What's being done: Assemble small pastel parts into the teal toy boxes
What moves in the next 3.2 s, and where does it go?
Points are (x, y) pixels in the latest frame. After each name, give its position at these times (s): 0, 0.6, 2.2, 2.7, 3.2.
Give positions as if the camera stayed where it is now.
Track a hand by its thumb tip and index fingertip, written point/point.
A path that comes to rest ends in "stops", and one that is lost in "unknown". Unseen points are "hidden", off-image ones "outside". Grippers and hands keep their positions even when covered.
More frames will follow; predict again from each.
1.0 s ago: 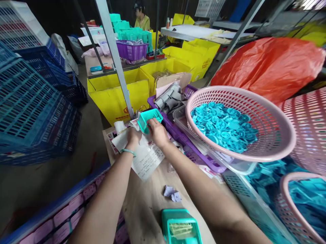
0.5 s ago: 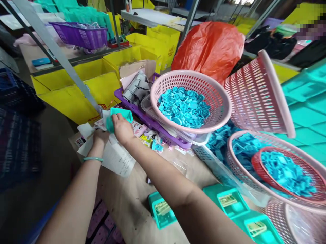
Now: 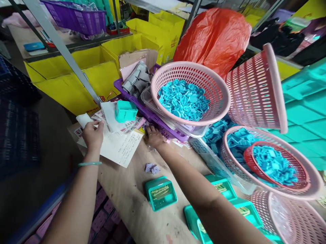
pile of loose pastel parts: (152, 147) (158, 167) (158, 166) (169, 172) (169, 172)
left hand: (104, 123)/(101, 125) (147, 156)/(146, 153) (156, 151)/(158, 148) unknown
right hand: (147, 136)/(147, 129) (151, 139)/(150, 133) (167, 148)/(164, 148) (201, 157)/(194, 149) unknown

